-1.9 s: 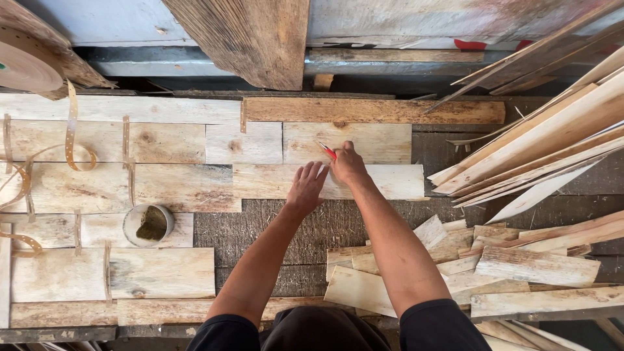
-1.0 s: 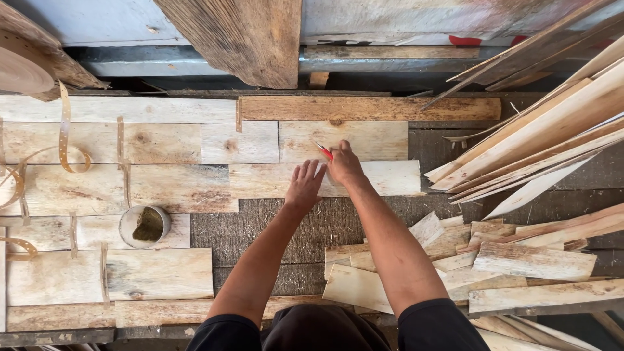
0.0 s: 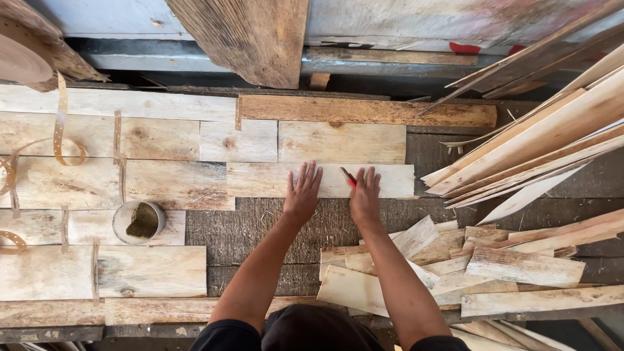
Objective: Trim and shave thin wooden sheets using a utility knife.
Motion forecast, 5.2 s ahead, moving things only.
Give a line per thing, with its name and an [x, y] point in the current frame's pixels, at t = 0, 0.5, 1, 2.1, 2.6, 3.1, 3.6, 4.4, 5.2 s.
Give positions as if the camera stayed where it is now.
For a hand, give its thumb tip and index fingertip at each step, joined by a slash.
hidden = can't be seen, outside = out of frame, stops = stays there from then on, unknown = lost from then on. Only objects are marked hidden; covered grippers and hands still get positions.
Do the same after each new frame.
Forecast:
red utility knife: [351, 179] [350, 180] [352, 179] [284, 160] [281, 162] [282, 162] [283, 162] [288, 161] [288, 162]
right hand: [353, 186]/[363, 169] [353, 188]/[362, 169] [353, 191]/[362, 170] [291, 166]/[284, 154] [293, 167]/[283, 156] [296, 168]/[282, 156] [298, 167]/[285, 156] [304, 167]/[291, 157] [296, 165]/[291, 160]

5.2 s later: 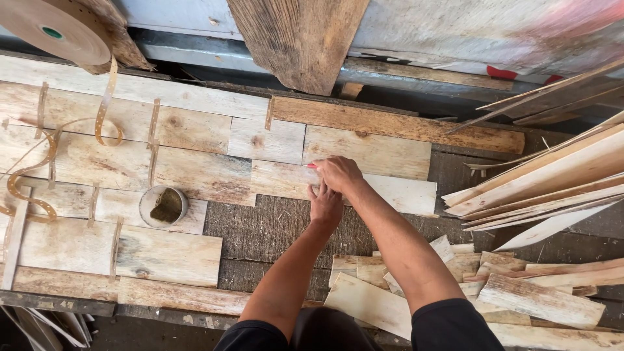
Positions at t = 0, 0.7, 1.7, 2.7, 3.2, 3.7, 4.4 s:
red utility knife: [313, 166] [314, 167] [326, 168] [337, 168] [346, 168] [358, 170] [366, 172]
right hand: [321, 170]/[316, 164] [318, 169]/[321, 173] [332, 168]/[332, 174] [347, 172]/[340, 168] [356, 174]/[348, 168] [366, 175]/[360, 170] [378, 178]/[371, 174]

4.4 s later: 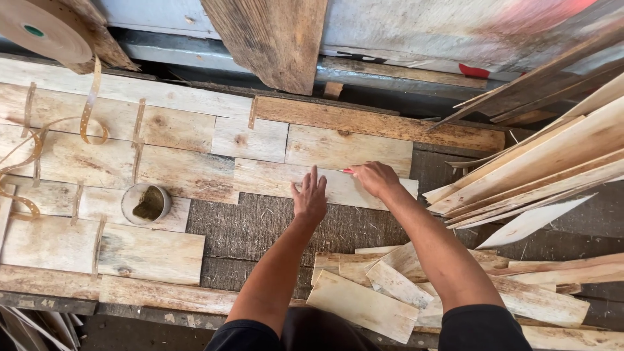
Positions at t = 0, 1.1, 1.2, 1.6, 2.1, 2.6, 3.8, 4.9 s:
red utility knife: [348, 171] [362, 174] [364, 173] [375, 175] [382, 172] [372, 170] [378, 171] [398, 173]
right hand: [359, 176]/[353, 173] [369, 178]/[363, 172] [371, 177]/[364, 172] [384, 179]/[377, 173] [388, 177]/[382, 171] [377, 174]/[372, 166] [385, 175]/[378, 170] [405, 178]/[398, 172]

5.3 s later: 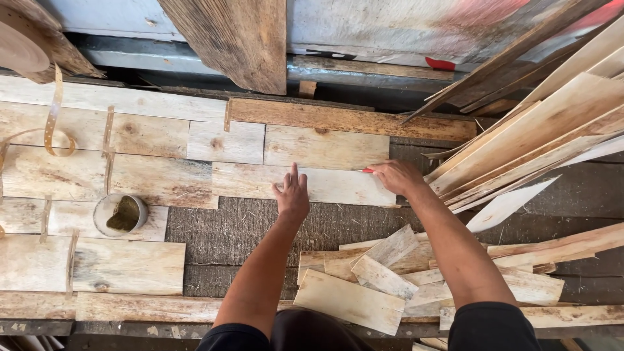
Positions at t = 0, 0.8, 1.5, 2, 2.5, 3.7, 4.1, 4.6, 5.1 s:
red utility knife: [369, 170] [370, 169] [380, 172] [384, 171] [395, 171] [392, 171] [377, 176] [368, 199] [370, 188]
long pale veneer sheet: [304, 184] [303, 184] [304, 185] [307, 184] [307, 183] [309, 185] [307, 184] [304, 205] [306, 221]
left hand: [296, 197]/[301, 174] [295, 197]/[300, 174] [297, 197]/[301, 174] [298, 197]/[303, 176] [298, 198]/[304, 175] [301, 197]/[305, 175] [298, 197]/[305, 170] [306, 192]/[309, 191] [314, 211]/[314, 188]
right hand: [375, 174]/[369, 170] [377, 172]/[370, 168] [387, 174]/[381, 172] [394, 172]/[382, 170] [404, 175]/[405, 179] [408, 175]/[411, 181] [390, 186]/[389, 177] [374, 206]/[375, 203] [372, 195]/[374, 193]

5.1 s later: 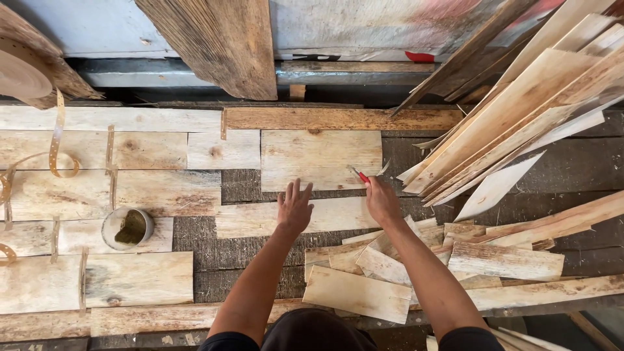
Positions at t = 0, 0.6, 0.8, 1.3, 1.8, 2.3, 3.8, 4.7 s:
red utility knife: [364, 177] [334, 170] [332, 170] [337, 161] stops
left hand: [312, 205]/[309, 183] [314, 203]/[308, 179] [315, 203]/[308, 179] [316, 198]/[312, 171] stops
right hand: [366, 183]/[368, 182] [340, 176]/[335, 166] [340, 175]/[333, 165] [343, 164]/[338, 155] [340, 172]/[334, 164] [342, 173]/[335, 165] [345, 169]/[339, 163] [349, 171]/[339, 165]

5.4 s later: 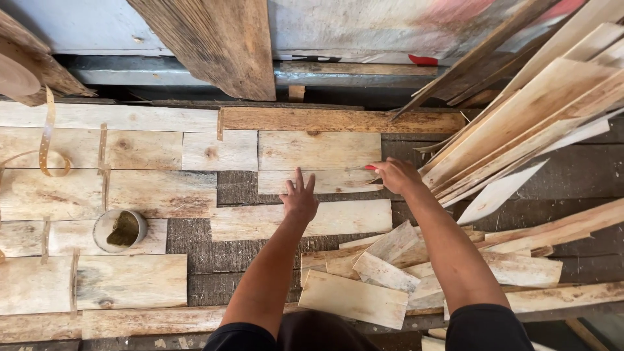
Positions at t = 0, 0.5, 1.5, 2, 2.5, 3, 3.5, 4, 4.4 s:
red utility knife: [371, 168] [362, 168] [371, 168] [380, 168] [358, 194] [347, 207] [345, 207] [338, 203] [340, 197]
narrow veneer strip: [321, 181] [321, 181] [321, 181] [321, 181] [323, 181] [325, 178] [324, 183] [323, 187] [318, 194]
right hand: [377, 169]/[372, 164] [370, 173]/[365, 168] [387, 171]/[372, 166] [398, 174]/[381, 167] [364, 201]/[363, 200] [346, 201]/[356, 201] [340, 191]/[344, 184] [334, 191]/[342, 185] [331, 206]/[343, 205]

